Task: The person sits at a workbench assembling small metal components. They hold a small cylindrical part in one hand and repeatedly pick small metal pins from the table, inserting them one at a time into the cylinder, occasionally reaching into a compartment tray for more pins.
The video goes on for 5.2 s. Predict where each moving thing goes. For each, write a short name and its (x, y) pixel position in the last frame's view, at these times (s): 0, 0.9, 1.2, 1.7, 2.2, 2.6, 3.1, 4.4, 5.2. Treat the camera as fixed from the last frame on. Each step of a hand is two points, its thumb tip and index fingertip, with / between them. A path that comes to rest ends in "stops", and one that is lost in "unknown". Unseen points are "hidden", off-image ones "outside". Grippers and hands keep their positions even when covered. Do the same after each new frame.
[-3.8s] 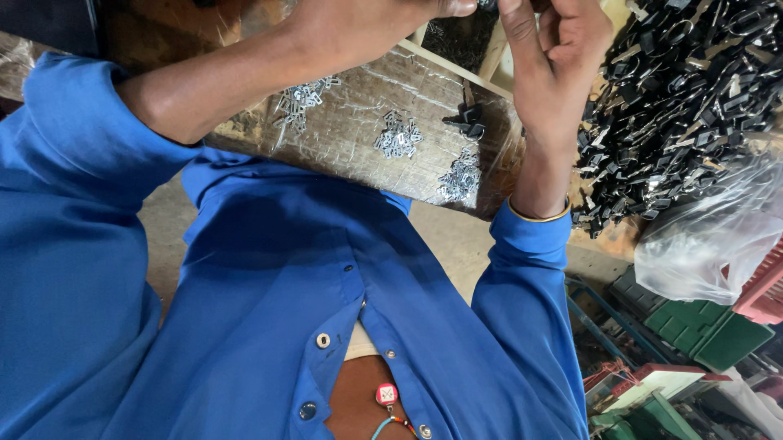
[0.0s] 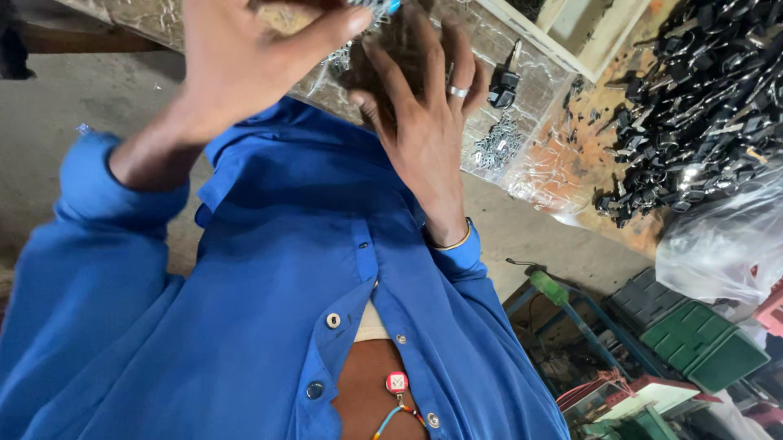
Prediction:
metal lock cylinder with blue end: (377, 7) (388, 132) (390, 131) (393, 131) (391, 131) (388, 127) (389, 125) (371, 116) (400, 128)
left hand: (326, 35)/(323, 14) (376, 145)/(372, 127) (378, 143)/(375, 126) (384, 146)/(380, 126) (382, 148)/(379, 129) (379, 142)/(375, 123) (379, 140)/(374, 121) (360, 133)/(354, 116) (380, 143)/(384, 128)
right hand: (353, 97)/(372, 48) (427, 147)/(436, 125) (416, 161)/(426, 147) (409, 144)/(424, 136) (404, 146)/(418, 123) (418, 156)/(423, 140) (410, 141)/(417, 132) (412, 137)/(418, 124) (405, 140)/(423, 125)

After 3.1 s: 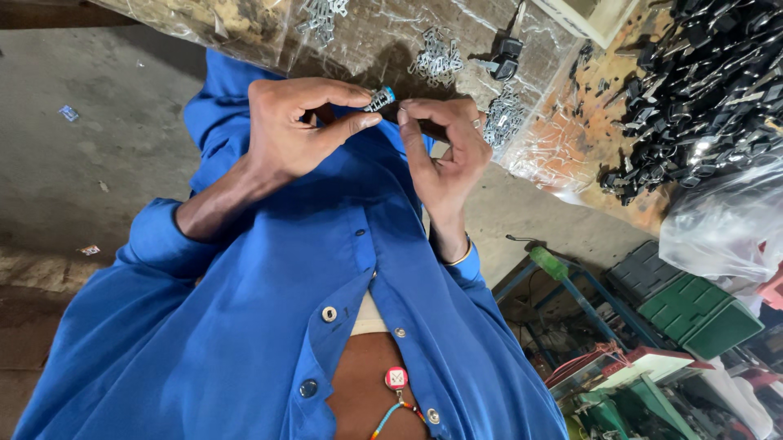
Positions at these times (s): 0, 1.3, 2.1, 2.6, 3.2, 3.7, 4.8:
metal lock cylinder with blue end: (380, 99) (360, 89) (392, 101) (388, 108) (382, 105) (384, 104) (379, 99)
left hand: (370, 116)/(364, 95) (350, 109)/(341, 90) (372, 119)/(375, 103) (375, 123)/(373, 104) (371, 119)/(367, 100) stops
right hand: (403, 115)/(411, 105) (406, 111)/(412, 96) (398, 115)/(416, 98) (461, 131)/(480, 122) (430, 145)/(445, 136) (432, 141)/(446, 126) (390, 121)/(418, 88)

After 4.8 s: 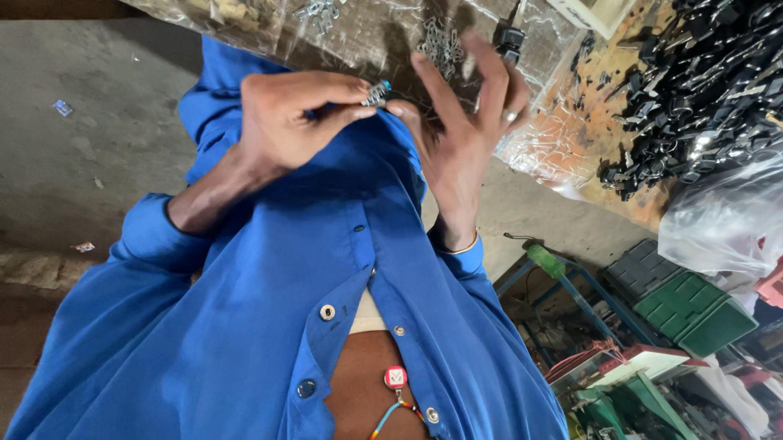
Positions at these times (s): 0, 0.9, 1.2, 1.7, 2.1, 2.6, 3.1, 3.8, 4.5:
metal lock cylinder with blue end: (377, 93) (384, 90) (385, 93) (387, 93) (376, 88) (388, 90) (396, 104) (390, 114) (383, 161)
black-headed keys on a ring: (510, 40) (510, 40) (510, 40) (510, 40) (510, 40) (510, 40) (510, 40) (529, 116) hidden
left hand: (367, 110)/(361, 91) (371, 108)/(362, 88) (370, 110)/(365, 90) (366, 116)/(367, 101) (368, 105)/(358, 84) (377, 110)/(370, 89) (377, 122)/(378, 107) (383, 118)/(393, 93) (372, 163)/(346, 139)
right hand: (388, 115)/(416, 82) (394, 123)/(394, 114) (399, 110)/(411, 96) (388, 114)/(401, 102) (397, 118)/(403, 110) (392, 110)/(403, 100) (388, 118)/(411, 87) (525, 115)/(541, 108) (410, 182)/(399, 167)

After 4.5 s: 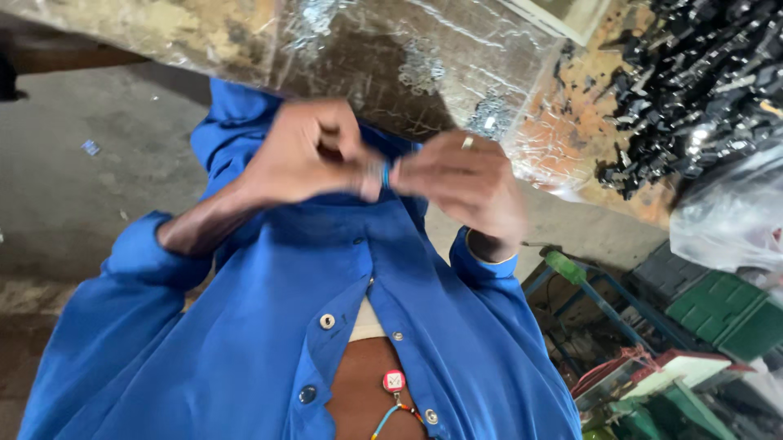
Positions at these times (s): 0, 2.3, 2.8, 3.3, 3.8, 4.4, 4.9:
right hand: (407, 194)/(394, 180) (515, 57)/(535, 37) unknown

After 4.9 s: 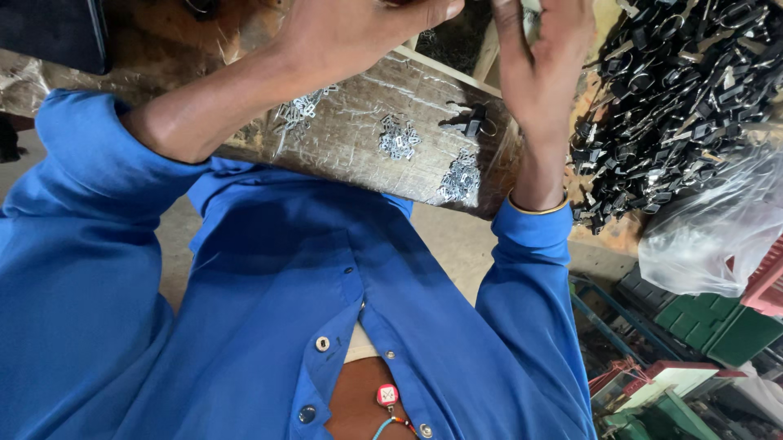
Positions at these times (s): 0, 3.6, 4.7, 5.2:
right hand: outside outside/(510, 1) (479, 0)/outside unknown

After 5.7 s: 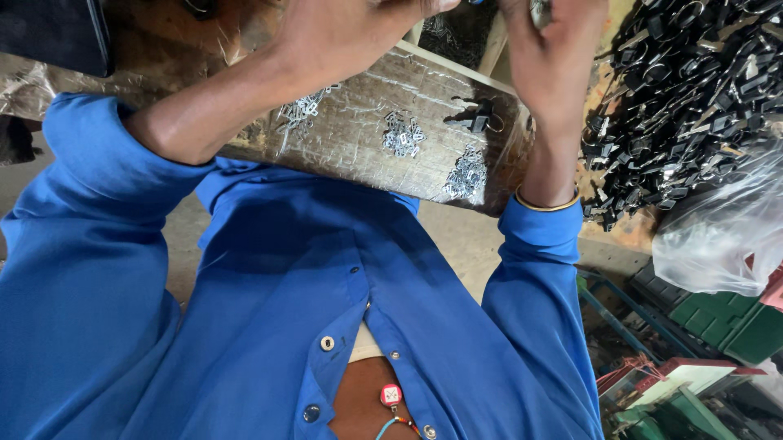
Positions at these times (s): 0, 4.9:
left hand: (439, 6)/(425, 4) (298, 37)/(299, 16)

